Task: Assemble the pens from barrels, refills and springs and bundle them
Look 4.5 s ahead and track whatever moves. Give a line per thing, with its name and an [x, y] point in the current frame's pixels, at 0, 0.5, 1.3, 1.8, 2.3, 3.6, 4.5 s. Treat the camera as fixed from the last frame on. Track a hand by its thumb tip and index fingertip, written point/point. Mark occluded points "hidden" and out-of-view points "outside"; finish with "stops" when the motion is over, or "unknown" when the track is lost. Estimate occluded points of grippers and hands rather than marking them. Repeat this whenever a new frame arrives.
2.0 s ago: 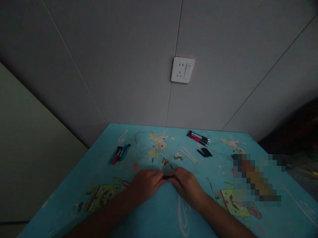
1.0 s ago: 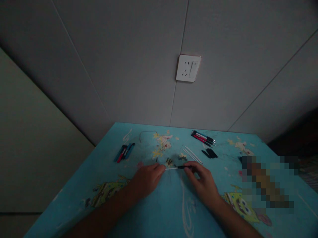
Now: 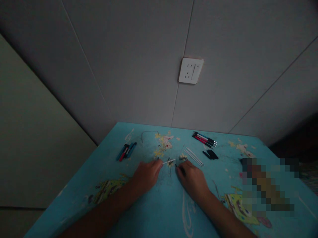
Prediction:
red pen barrel with refill: [163, 163] [164, 164] [165, 166] [166, 169] [166, 169] [167, 170] [167, 177]
black pen grip section: [181, 169] [188, 163] [187, 165] [186, 167] hidden [181, 169] [175, 176]
left hand: [161, 166]/[160, 169] [161, 167]/[162, 169] [162, 169]/[164, 168] [162, 171]/[165, 171] [161, 173]/[165, 172] [163, 172]/[165, 173] [168, 179]/[166, 179]
right hand: [179, 168]/[180, 171] [187, 165]/[185, 166] [187, 167]/[185, 167] [187, 167]/[184, 168] [183, 171]/[181, 172] [181, 171]/[180, 168] [174, 180]/[172, 176]

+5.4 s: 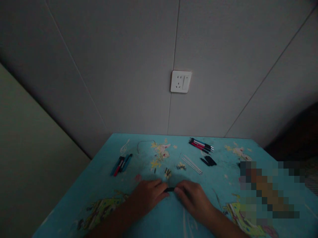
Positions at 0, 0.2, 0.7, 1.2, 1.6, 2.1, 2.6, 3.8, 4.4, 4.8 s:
red pen barrel with refill: [164, 190] [164, 190] [166, 188] [165, 186] [166, 185] [167, 188] [166, 188] [165, 185] [164, 181] [164, 181]
black pen grip section: [170, 190] [169, 190] [172, 188] [172, 186] [172, 185] [173, 188] [172, 188] [171, 184] [170, 180] [170, 180]
left hand: [167, 194]/[165, 192] [166, 192]/[167, 189] [166, 192]/[170, 188] [164, 189]/[167, 189] [166, 189]/[168, 187] [167, 191]/[171, 187] [167, 191]/[170, 187] [164, 187]/[169, 183] [163, 184]/[168, 177] [162, 184]/[167, 178]
right hand: [176, 190]/[176, 194] [176, 191]/[175, 196] [177, 188]/[177, 196] [176, 191]/[174, 183] [179, 187]/[176, 184] [179, 188]/[179, 193] [177, 189]/[177, 192] [186, 169]/[187, 169] [182, 179]/[181, 179] [180, 182]/[178, 176]

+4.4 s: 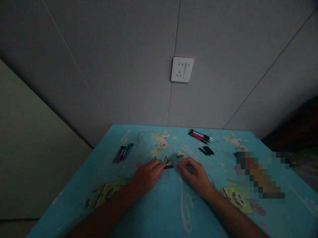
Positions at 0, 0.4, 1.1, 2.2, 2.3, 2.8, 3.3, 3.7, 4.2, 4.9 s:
red pen barrel with refill: [163, 168] [163, 168] [167, 170] [168, 171] [167, 169] [168, 170] [166, 170] [164, 164] [160, 167] [157, 173]
black pen grip section: [169, 167] [170, 167] [173, 170] [173, 172] [171, 170] [174, 172] [172, 172] [173, 168] [167, 175] [158, 185]
silver pen tip: [176, 166] [176, 167] hidden hidden [178, 171] hidden hidden hidden hidden [157, 193]
left hand: [163, 171]/[167, 165] [162, 171]/[167, 166] [164, 173]/[170, 168] [165, 173]/[170, 170] [164, 172]/[169, 168] [165, 174]/[170, 169] [163, 173]/[168, 169] [161, 165]/[165, 156] [156, 157]/[152, 147] [157, 159]/[158, 151]
right hand: [181, 166]/[180, 166] [179, 169]/[177, 164] [179, 170]/[181, 179] [178, 173]/[178, 183] [177, 175]/[176, 173] [178, 170]/[181, 185] [177, 174]/[176, 181] [179, 167]/[174, 179] [169, 183]/[173, 195] [165, 193]/[159, 188]

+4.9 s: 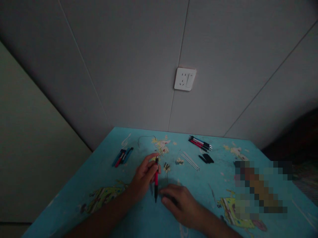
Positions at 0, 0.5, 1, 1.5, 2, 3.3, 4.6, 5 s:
red pen barrel with refill: [157, 179] [156, 178] [173, 167] [201, 135] [200, 139] stops
black pen grip section: [156, 192] [157, 190] [180, 172] hidden hidden hidden hidden hidden
left hand: [156, 165]/[158, 156] [155, 163]/[157, 158] [154, 165]/[153, 153] [159, 185]/[166, 184] [145, 166]/[152, 162] [126, 188]/[128, 189] [131, 154]/[130, 155] [133, 157]/[134, 157]
right hand: [164, 200]/[157, 196] [165, 199]/[159, 196] [180, 174]/[176, 174] [210, 139]/[210, 141] [209, 141]/[207, 142] [209, 174]/[203, 176] [152, 164]/[152, 162] [159, 188]/[155, 187]

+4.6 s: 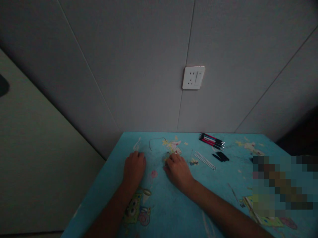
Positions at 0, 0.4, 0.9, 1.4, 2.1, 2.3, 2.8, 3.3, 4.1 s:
blue pen barrel: hidden hidden [170, 168] [180, 169] [181, 170] [183, 171] [182, 171] [181, 170] [187, 185]
left hand: [144, 158]/[143, 158] [146, 161]/[146, 160] [175, 170]/[175, 165] [169, 165]/[168, 162] [173, 168]/[173, 163] [174, 169]/[174, 165] [175, 170]/[173, 167] [173, 170]/[172, 166] [188, 192]/[190, 192]
right hand: [166, 166]/[166, 164] [178, 190]/[174, 190] [188, 183]/[184, 181] [192, 176]/[191, 175] [197, 178]/[196, 174] [197, 176]/[194, 172] [195, 174]/[192, 175] [195, 174]/[192, 174] [201, 177]/[194, 172]

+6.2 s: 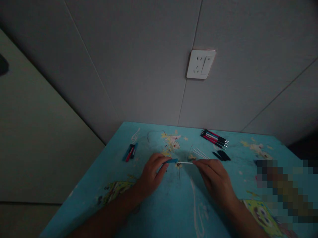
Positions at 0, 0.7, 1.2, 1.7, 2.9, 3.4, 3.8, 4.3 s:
blue pen barrel: [170, 161] [172, 163] [173, 163] [178, 170] [174, 173] [171, 166] [172, 174] [175, 177]
white pen refill: [187, 163] [185, 164] [187, 161] [187, 171] [184, 176] [189, 172] [187, 176] [186, 178]
left hand: [167, 165]/[172, 160] [168, 166]/[174, 161] [169, 166]/[174, 161] [173, 174]/[178, 168] [172, 177]/[172, 175] [170, 166]/[171, 166] [171, 177]/[172, 178] [171, 181]/[176, 176]
right hand: [201, 170]/[194, 162] [199, 171]/[191, 163] [200, 168]/[194, 161] [193, 173]/[187, 161] [186, 178]/[184, 181] [188, 175]/[185, 172] [187, 178]/[185, 180] [184, 178]/[184, 181]

